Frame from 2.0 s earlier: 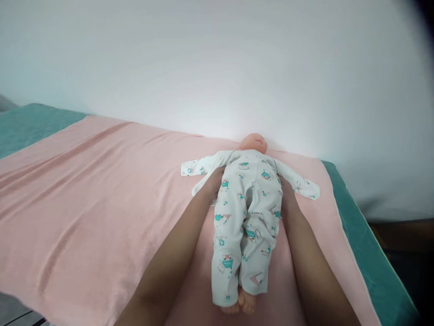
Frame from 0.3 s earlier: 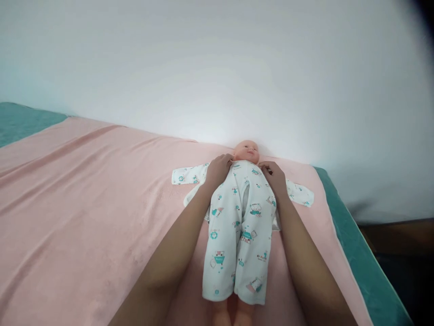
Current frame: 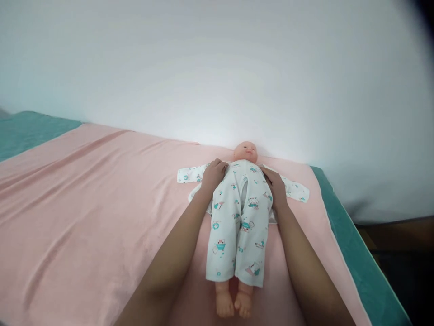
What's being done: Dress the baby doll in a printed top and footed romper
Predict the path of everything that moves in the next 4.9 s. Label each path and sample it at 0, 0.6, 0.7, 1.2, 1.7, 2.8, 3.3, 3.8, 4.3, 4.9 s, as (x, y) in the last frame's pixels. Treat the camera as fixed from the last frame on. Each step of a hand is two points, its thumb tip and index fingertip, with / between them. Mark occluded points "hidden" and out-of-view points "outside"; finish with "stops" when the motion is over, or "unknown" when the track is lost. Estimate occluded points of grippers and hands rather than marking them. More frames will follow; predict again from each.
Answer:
white printed baby top: (243, 164) (243, 164) (243, 164) (243, 164) (245, 170) (249, 173) (251, 177) (248, 176) (245, 176) (240, 175)
left hand: (224, 167)/(229, 167) (217, 167)/(218, 170) (217, 167)/(217, 168) (219, 165)/(219, 165) (223, 208)/(227, 194) (223, 220)/(230, 215) (217, 225)/(222, 225) (212, 217)/(216, 217) stops
right hand: (265, 176)/(259, 169) (265, 177)/(262, 179) (265, 174)/(262, 176) (268, 176)/(264, 172) (259, 218)/(255, 201) (284, 229)/(273, 220) (315, 222)/(310, 210) (313, 208)/(311, 207) (276, 216)/(274, 203) (259, 158)/(257, 154)

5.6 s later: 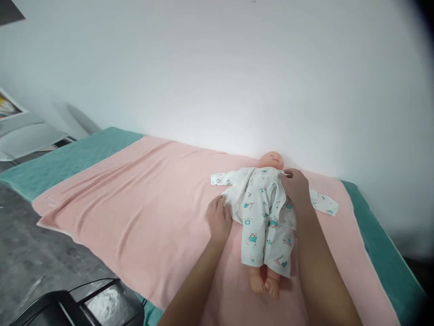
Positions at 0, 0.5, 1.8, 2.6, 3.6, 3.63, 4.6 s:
white printed baby top: (267, 180) (269, 177) (273, 190) stops
left hand: (227, 206)/(228, 198) (229, 196)/(227, 192) (276, 164)/(275, 166) (272, 169)/(272, 164) (271, 169)/(276, 170) stops
right hand: (281, 174)/(282, 172) (282, 172)/(280, 177) (282, 166)/(278, 164) (274, 169)/(275, 169) (278, 171)/(273, 173) (278, 171)/(274, 172) (279, 173)/(270, 170)

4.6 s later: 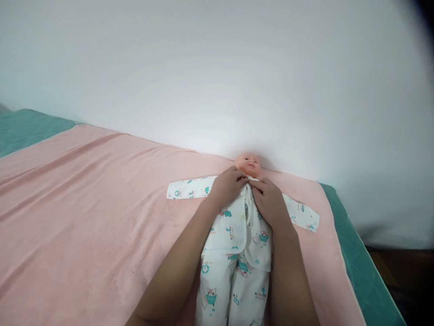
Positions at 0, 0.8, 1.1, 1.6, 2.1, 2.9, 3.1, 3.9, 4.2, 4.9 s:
left hand: (246, 178)/(248, 181) (236, 202)/(245, 196) (242, 201)/(248, 195) (244, 202)/(247, 202) (245, 205)/(246, 204) (248, 208)/(243, 200) (247, 209)/(244, 202) (244, 206)/(239, 203) (242, 207)/(240, 204) (245, 208)/(246, 203)
right hand: (255, 187)/(244, 181) (248, 204)/(247, 193) (245, 215)/(248, 206) (249, 203)/(249, 205) (249, 206)/(248, 201) (241, 213)/(242, 199) (241, 214)/(242, 198) (240, 222)/(244, 206) (242, 218)/(250, 206) (246, 185)/(247, 184)

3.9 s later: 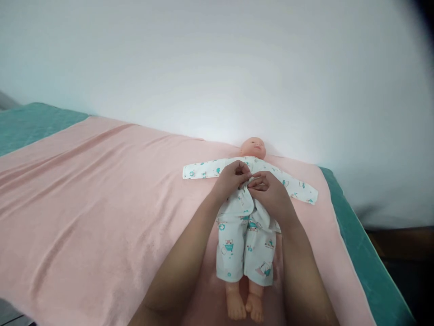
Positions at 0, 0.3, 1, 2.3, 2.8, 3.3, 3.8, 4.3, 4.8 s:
left hand: (254, 175)/(249, 174) (252, 176)/(250, 175) (254, 179)/(255, 176) (250, 199)/(253, 194) (248, 195)/(248, 194) (253, 197)/(255, 198) (253, 196)/(254, 195) (251, 197)/(247, 197) (247, 198)/(242, 200)
right hand: (250, 189)/(253, 177) (252, 185)/(258, 177) (253, 162)/(254, 162) (254, 204)/(258, 201) (254, 197)/(256, 200) (260, 193)/(259, 198) (257, 199)/(255, 197) (250, 206)/(251, 196) (259, 199)/(259, 196)

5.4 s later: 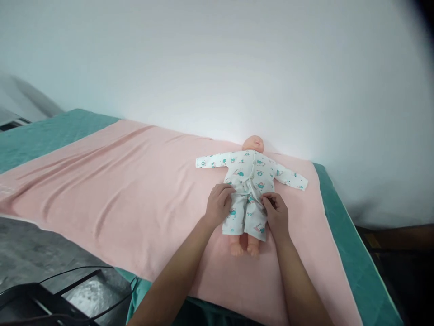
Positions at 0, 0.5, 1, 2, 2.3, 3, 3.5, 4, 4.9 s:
left hand: (227, 196)/(235, 192) (222, 198)/(222, 199) (220, 201)/(219, 201) (220, 201)/(221, 199) (221, 198)/(220, 198) (220, 200)/(219, 200) (222, 230)/(222, 229) (222, 231)/(224, 231) (216, 254)/(218, 256)
right hand: (264, 198)/(263, 196) (249, 194)/(242, 189) (253, 198)/(248, 196) (256, 203)/(251, 199) (257, 202)/(251, 201) (274, 213)/(270, 211) (252, 245)/(245, 232) (244, 234)/(238, 228) (248, 260)/(244, 262)

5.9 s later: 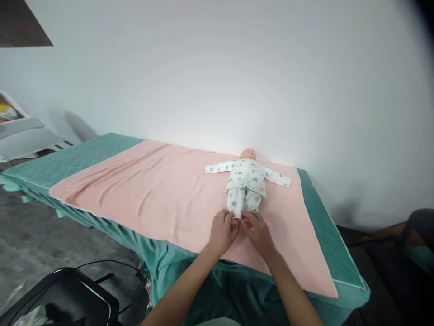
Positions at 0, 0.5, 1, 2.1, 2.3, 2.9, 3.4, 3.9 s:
left hand: (235, 225)/(235, 216) (243, 215)/(246, 210) (242, 215)/(243, 213) (249, 225)/(251, 219) (248, 225)/(251, 218) (246, 219)/(253, 220) (236, 196)/(240, 190) (241, 189)/(244, 189)
right hand: (246, 222)/(241, 216) (255, 218)/(254, 211) (252, 222)/(255, 222) (256, 228)/(256, 228) (260, 230)/(258, 229) (255, 230)/(256, 230) (262, 213)/(262, 210) (249, 187)/(245, 184)

